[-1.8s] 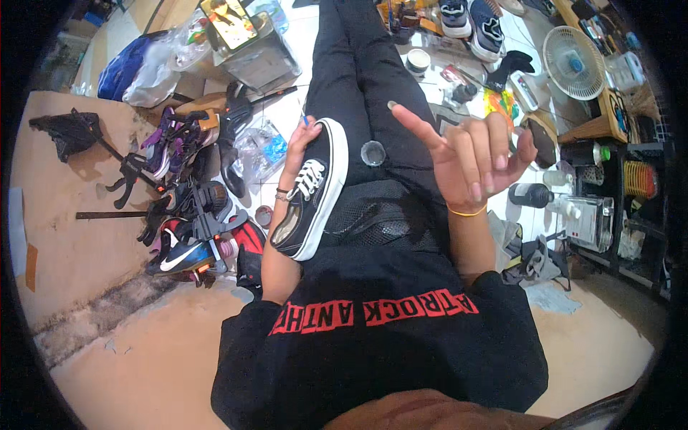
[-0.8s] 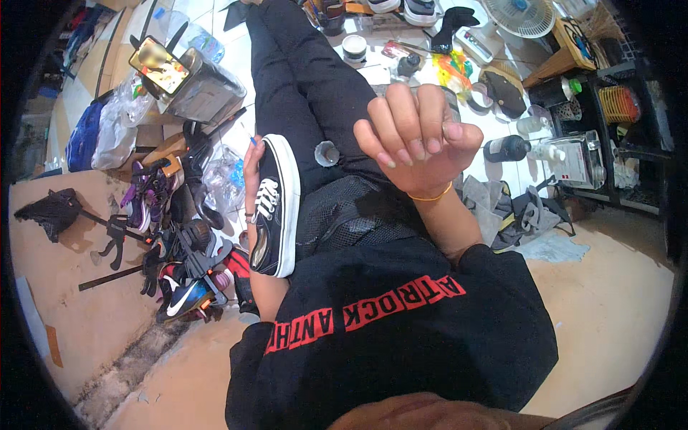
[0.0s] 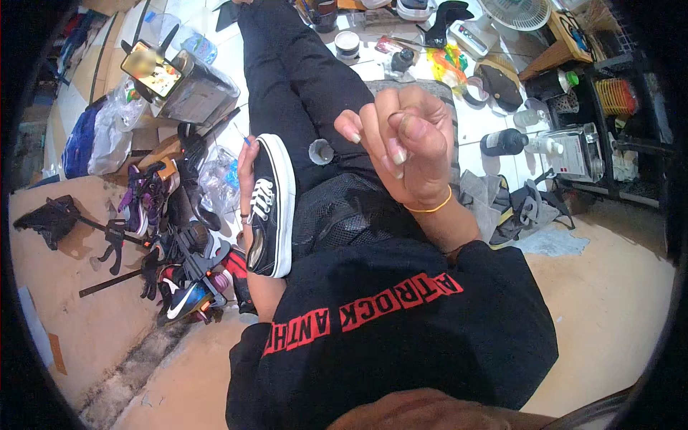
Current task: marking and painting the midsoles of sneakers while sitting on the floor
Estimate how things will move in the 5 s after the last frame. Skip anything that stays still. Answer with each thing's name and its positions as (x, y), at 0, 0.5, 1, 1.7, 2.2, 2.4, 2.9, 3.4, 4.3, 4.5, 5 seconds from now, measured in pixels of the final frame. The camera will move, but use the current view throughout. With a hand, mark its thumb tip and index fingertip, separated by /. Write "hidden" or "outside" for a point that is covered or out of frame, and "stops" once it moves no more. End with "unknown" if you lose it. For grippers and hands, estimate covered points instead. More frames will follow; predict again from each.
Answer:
black canvas sneaker with white sole and laces: (270, 204) (273, 203) (299, 210) (339, 212) (346, 212) (361, 200) (371, 200) (365, 204) stops
blue-handled paintbrush: (245, 140) (239, 134) (235, 125) (344, 115) (417, 118) (450, 116) (449, 127) (444, 128) stops
left hand: (251, 141)/(252, 143) (263, 141)/(252, 146) (296, 151)/(259, 148) (331, 210)/(332, 147) (336, 217)/(330, 160) (317, 232)/(317, 188) (313, 231)/(321, 198) (170, 75)/(138, 71) (159, 45)/(128, 56) stops
right hand: (401, 117)/(408, 135) (370, 117)/(377, 113) (347, 117)/(333, 87) (409, 97)/(402, 106) (380, 156)/(410, 135) (412, 141)/(443, 130) (419, 149)/(446, 146) (421, 143)/(440, 142) (416, 141)/(437, 140) stops

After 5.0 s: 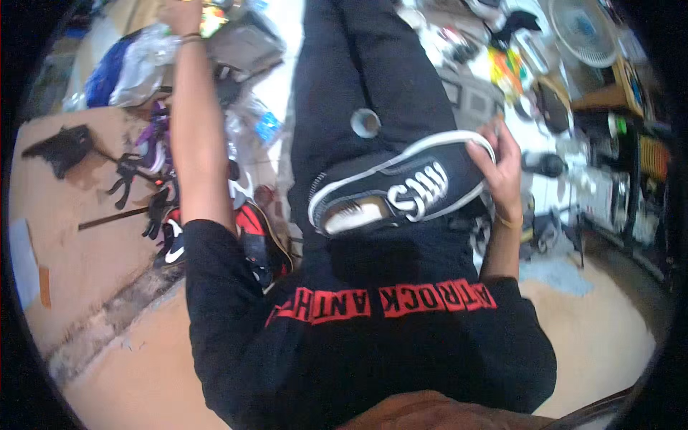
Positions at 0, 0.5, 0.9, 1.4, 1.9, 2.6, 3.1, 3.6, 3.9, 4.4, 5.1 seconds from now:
black canvas sneaker with white sole and laces: (400, 185) (404, 189) (402, 193) (403, 188) (394, 186) (396, 186) (400, 182) (400, 183) (404, 186) (311, 95) (393, 184)
blue-handled paintbrush: (501, 138) (501, 139) (506, 147) (507, 143) (453, 175) (438, 182) (432, 178) (434, 182) (509, 146) hidden hidden
wooden-handled palette knife: hidden hidden hidden hidden hidden hidden hidden hidden hidden (484, 44) (507, 43)
left hand: outside (243, 94)/(210, 106) (247, 143)/(209, 114) (344, 261)/(368, 181) (359, 230)/(377, 190) (369, 232)/(383, 189) (373, 231)/(385, 180) (371, 231)/(386, 185) (354, 224)/(367, 183) (258, 164)/(259, 124) (331, 219)/(341, 181)
right hand: (471, 143)/(489, 147) (472, 152)/(494, 156) (476, 157)/(498, 158) (481, 150)/(498, 154) (417, 210)/(420, 175) (408, 194)/(406, 183) (403, 201)/(410, 185) (404, 207)/(408, 187) (505, 144)/(499, 140) (497, 70)/(499, 74) (504, 52)/(510, 50)

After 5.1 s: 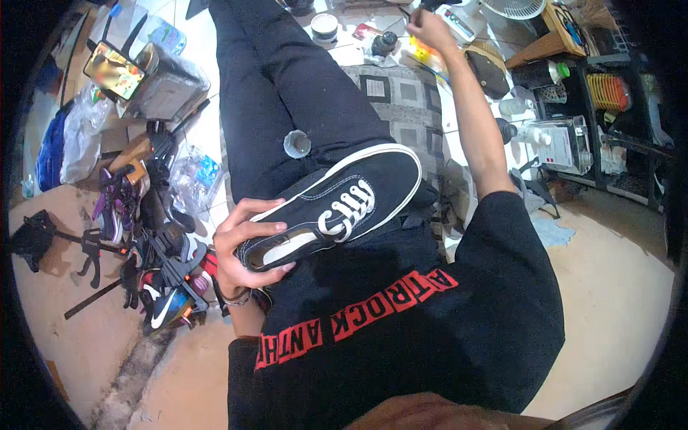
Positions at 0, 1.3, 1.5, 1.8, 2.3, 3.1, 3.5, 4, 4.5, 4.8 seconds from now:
black canvas sneaker with white sole and laces: (333, 207) (334, 215) (332, 217) (334, 220) (334, 230) (341, 235) (341, 235) (349, 231) (343, 233) (342, 233)
wooden-handled palette knife: (409, 16) (366, 187) (372, 188) (383, 187) (385, 205) (384, 240) (337, 216) (287, 129) (290, 138) (290, 125)
left hand: (287, 263)/(281, 226) (297, 247)/(300, 219) (293, 241)/(308, 211) (297, 250)/(316, 223) (304, 269)/(326, 240) (319, 272)/(336, 247) (320, 272)/(336, 248) (325, 269)/(342, 243) stops
right hand: (407, 26)/(414, 22) (355, 194)/(353, 174) (353, 198)/(352, 179) (360, 202)/(363, 185) (359, 228)/(366, 211) (354, 243)/(359, 235) (359, 228)/(359, 213) (299, 134)/(300, 122) (303, 144)/(295, 132) (299, 135)/(300, 124)

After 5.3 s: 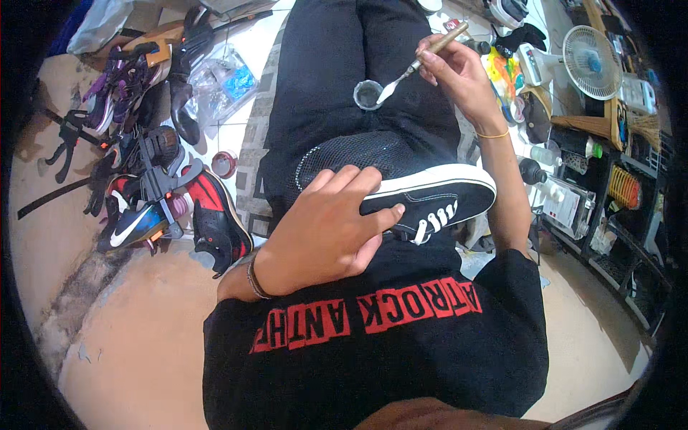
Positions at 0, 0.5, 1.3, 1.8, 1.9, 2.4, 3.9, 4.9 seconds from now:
wooden-handled palette knife: (421, 60) (371, 86) (409, 57) (404, 69) (415, 70) (473, 215) (478, 200) (470, 208)
left hand: (369, 230)/(402, 212) (370, 228)/(401, 211) (368, 228)/(399, 210) (367, 227)/(398, 210) (365, 225)/(397, 209) (357, 223)/(397, 206) (368, 243)/(397, 215) (367, 243)/(398, 215)
right hand: (424, 57)/(416, 52) (371, 93)/(373, 82) (402, 63)/(400, 56) (397, 73)/(407, 70) (414, 70)/(421, 70) (448, 219)/(461, 203) (445, 198)/(452, 192) (429, 204)/(443, 200)

